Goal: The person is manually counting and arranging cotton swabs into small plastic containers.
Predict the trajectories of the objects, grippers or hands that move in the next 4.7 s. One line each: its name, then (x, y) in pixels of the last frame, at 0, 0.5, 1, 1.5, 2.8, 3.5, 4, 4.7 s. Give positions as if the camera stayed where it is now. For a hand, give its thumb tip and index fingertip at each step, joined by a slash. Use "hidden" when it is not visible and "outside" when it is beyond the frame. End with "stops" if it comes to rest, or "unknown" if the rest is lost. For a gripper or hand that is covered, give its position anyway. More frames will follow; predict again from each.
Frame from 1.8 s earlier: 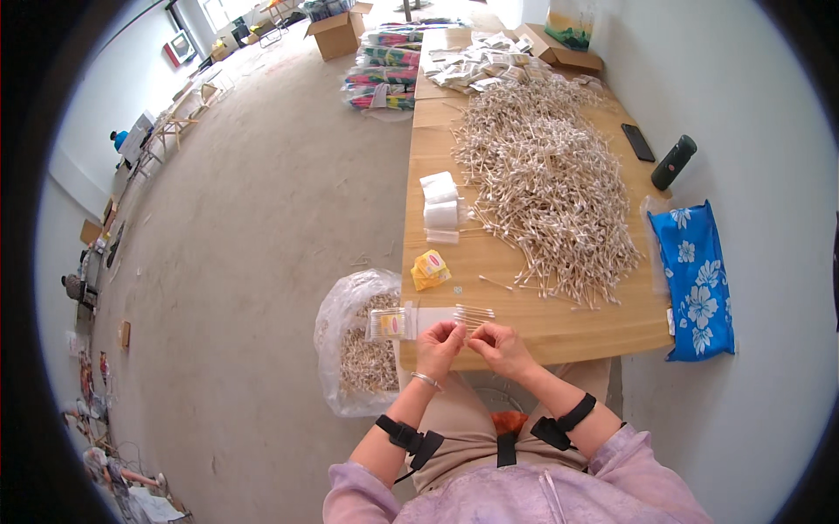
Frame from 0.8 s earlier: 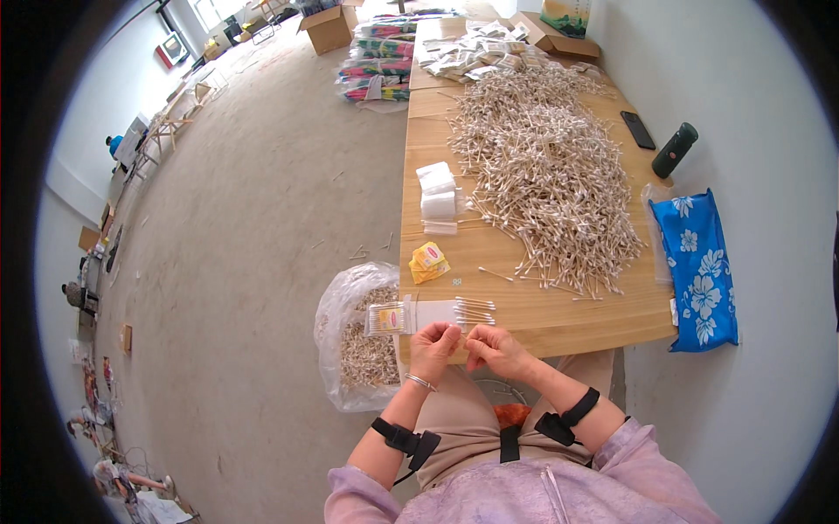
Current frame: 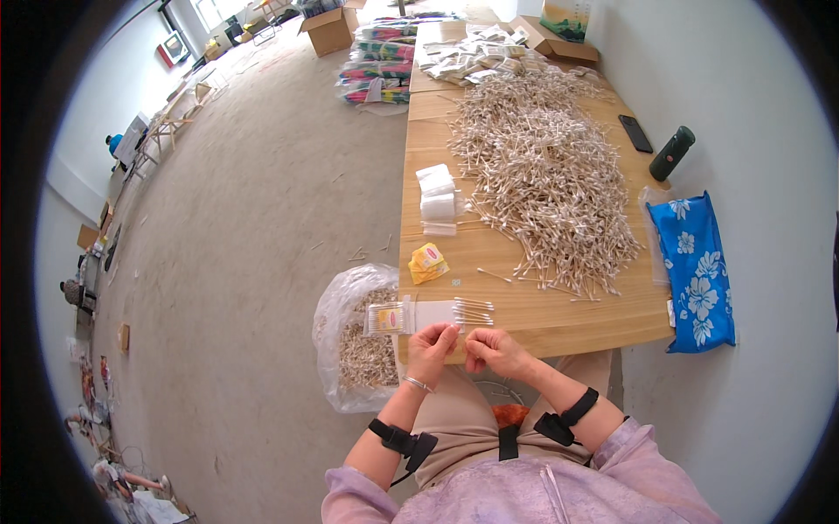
left hand: (452, 328)/(458, 326) (459, 333)/(462, 331) (450, 335)/(437, 316) (475, 332)/(473, 304) (476, 332)/(470, 299) (461, 310)/(454, 287) (478, 288)/(478, 279) (476, 293)/(467, 292)
right hand: (467, 341)/(467, 353) (468, 342)/(466, 349) (478, 333)/(482, 321) (499, 286)/(496, 275) (512, 288)/(513, 284) (489, 293)/(488, 291) (491, 290)/(490, 289) (513, 295)/(510, 291)

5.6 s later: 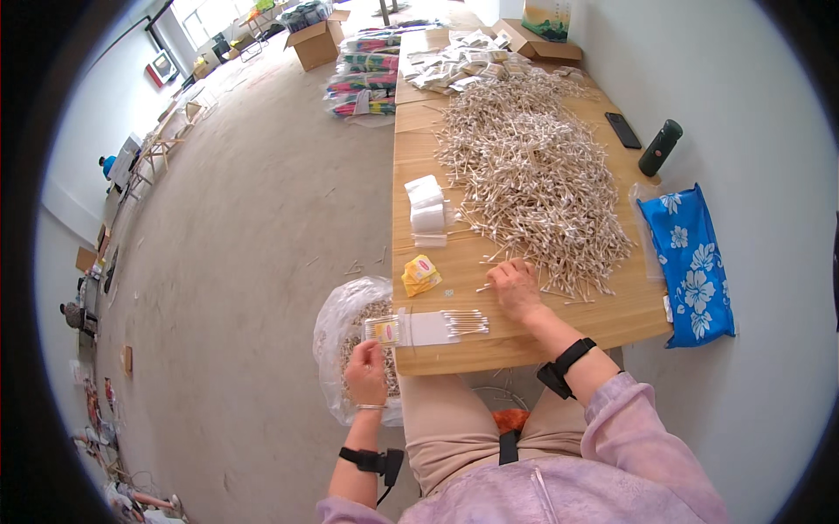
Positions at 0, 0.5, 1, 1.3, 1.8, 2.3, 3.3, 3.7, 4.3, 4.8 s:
single cotton swab: hidden hidden (507, 270) (490, 295) (473, 301) hidden hidden hidden hidden hidden
single cotton swab: hidden hidden hidden hidden hidden (497, 285) (495, 288) (498, 288) (488, 290) (476, 300)
left hand: (381, 354)/(376, 345) (468, 335)/(458, 305) (470, 337)/(455, 306) (472, 338)/(456, 308) (471, 338)/(449, 303) (442, 320)/(435, 297) (457, 321)/(456, 306) (463, 318)/(458, 302) (478, 295)/(471, 291) (471, 297)/(471, 297)
right hand: (495, 284)/(491, 278) (499, 289)/(500, 286) (503, 277)/(504, 274) (494, 305)/(496, 299) (486, 304)/(486, 300) (479, 325)/(473, 306) (502, 300)/(498, 292) (506, 286)/(505, 285) (497, 291)/(498, 290) (478, 310)/(481, 309)

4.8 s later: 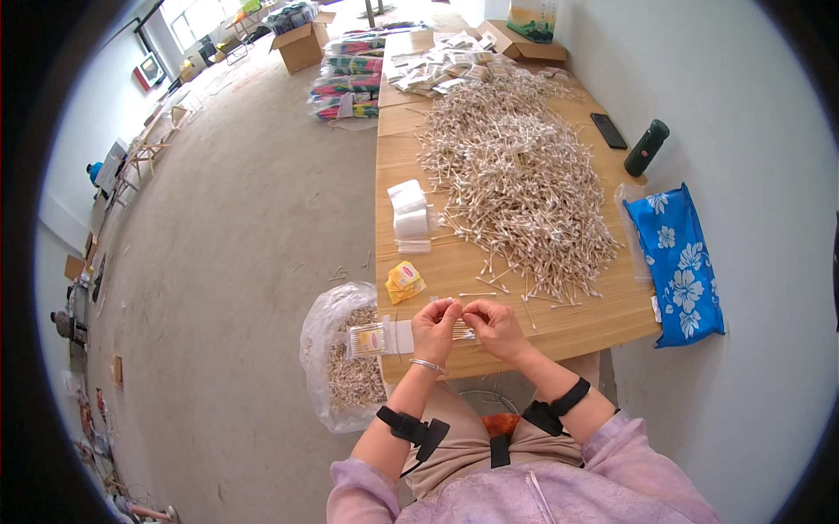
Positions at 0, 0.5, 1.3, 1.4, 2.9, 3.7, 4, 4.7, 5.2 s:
row of cotton swabs: (461, 329) (461, 329) (443, 328) stops
left hand: (457, 303)/(457, 303) (424, 318)/(426, 326) (419, 317)/(414, 298) (420, 317)/(415, 298) (418, 316)/(422, 300) (403, 316)/(410, 299) stops
right hand: (464, 316)/(467, 315) (469, 314)/(468, 318) (463, 325)/(457, 311) (461, 325)/(456, 311) (459, 335)/(461, 298) (443, 344)/(448, 306) (455, 326)/(455, 299) (469, 326)/(458, 308) (465, 329)/(460, 303)

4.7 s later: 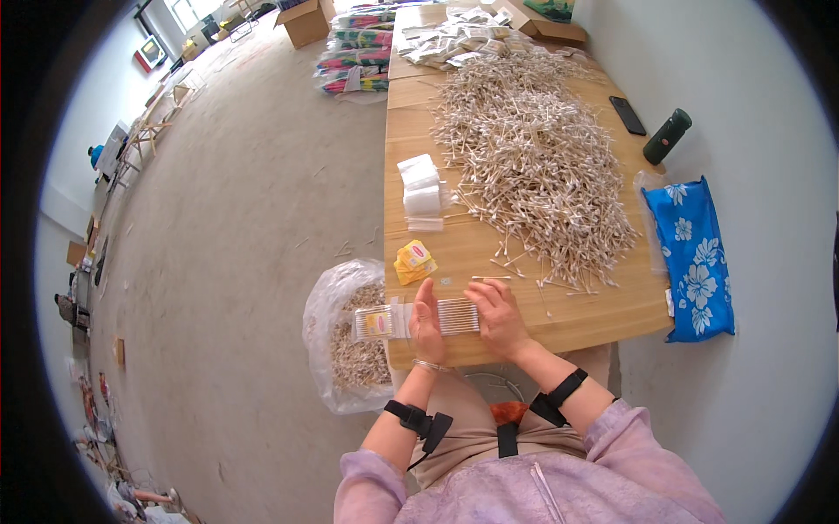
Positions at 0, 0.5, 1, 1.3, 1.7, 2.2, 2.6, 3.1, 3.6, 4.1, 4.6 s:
left hand: (416, 301)/(427, 281) (414, 301)/(424, 282) (415, 301)/(427, 282) (450, 333)/(440, 306) (467, 361)/(455, 329) (470, 359)/(453, 324) (470, 355)/(452, 319) (470, 349)/(450, 314) (463, 341)/(449, 309) (450, 338)/(448, 304) (444, 312)/(442, 292)
right hand: (482, 309)/(471, 290) (478, 313)/(473, 285) (453, 350)/(468, 299) stops

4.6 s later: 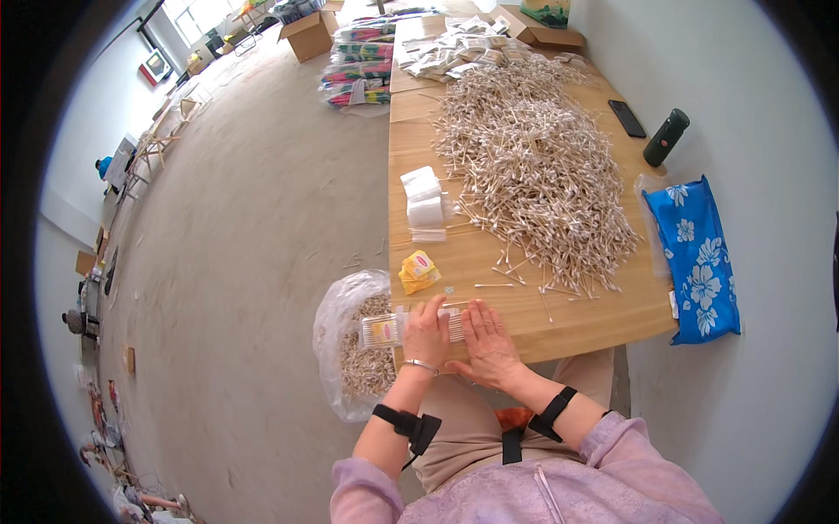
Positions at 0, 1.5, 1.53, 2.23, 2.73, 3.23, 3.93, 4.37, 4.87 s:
row of cotton swabs: (456, 322) (455, 325) (455, 325) (450, 326) (448, 326) (437, 327) stops
left hand: (448, 321)/(445, 301) (440, 310)/(441, 306) (440, 312)/(442, 307) (425, 310)/(429, 294) (420, 312)/(427, 296) (411, 309)/(420, 293) (403, 311)/(415, 294) stops
right hand: (451, 363)/(469, 310) (448, 364)/(468, 308) (448, 364)/(469, 307) (446, 363)/(465, 309) (446, 355)/(461, 310) (435, 352)/(450, 309) (454, 327)/(451, 295) (459, 316)/(458, 287) (443, 348)/(453, 305)

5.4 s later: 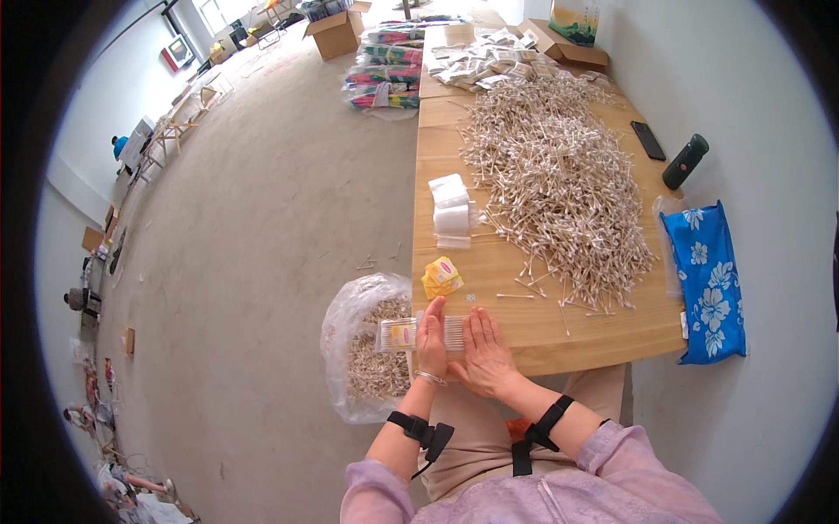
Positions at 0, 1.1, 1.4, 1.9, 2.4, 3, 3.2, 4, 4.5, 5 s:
left hand: (428, 314)/(438, 298) (425, 315)/(434, 300) (425, 315)/(435, 300) (425, 315)/(436, 301) (425, 315)/(436, 301) (422, 316)/(435, 303) (422, 316)/(434, 303) (441, 327)/(446, 306) stops
right hand: (449, 365)/(469, 317) (460, 355)/(474, 312) (458, 349)/(472, 309) (459, 349)/(470, 308) (448, 357)/(467, 313) (448, 354)/(467, 312) (448, 356)/(466, 314) (449, 357)/(465, 316) (446, 356)/(463, 316) (441, 356)/(461, 316)

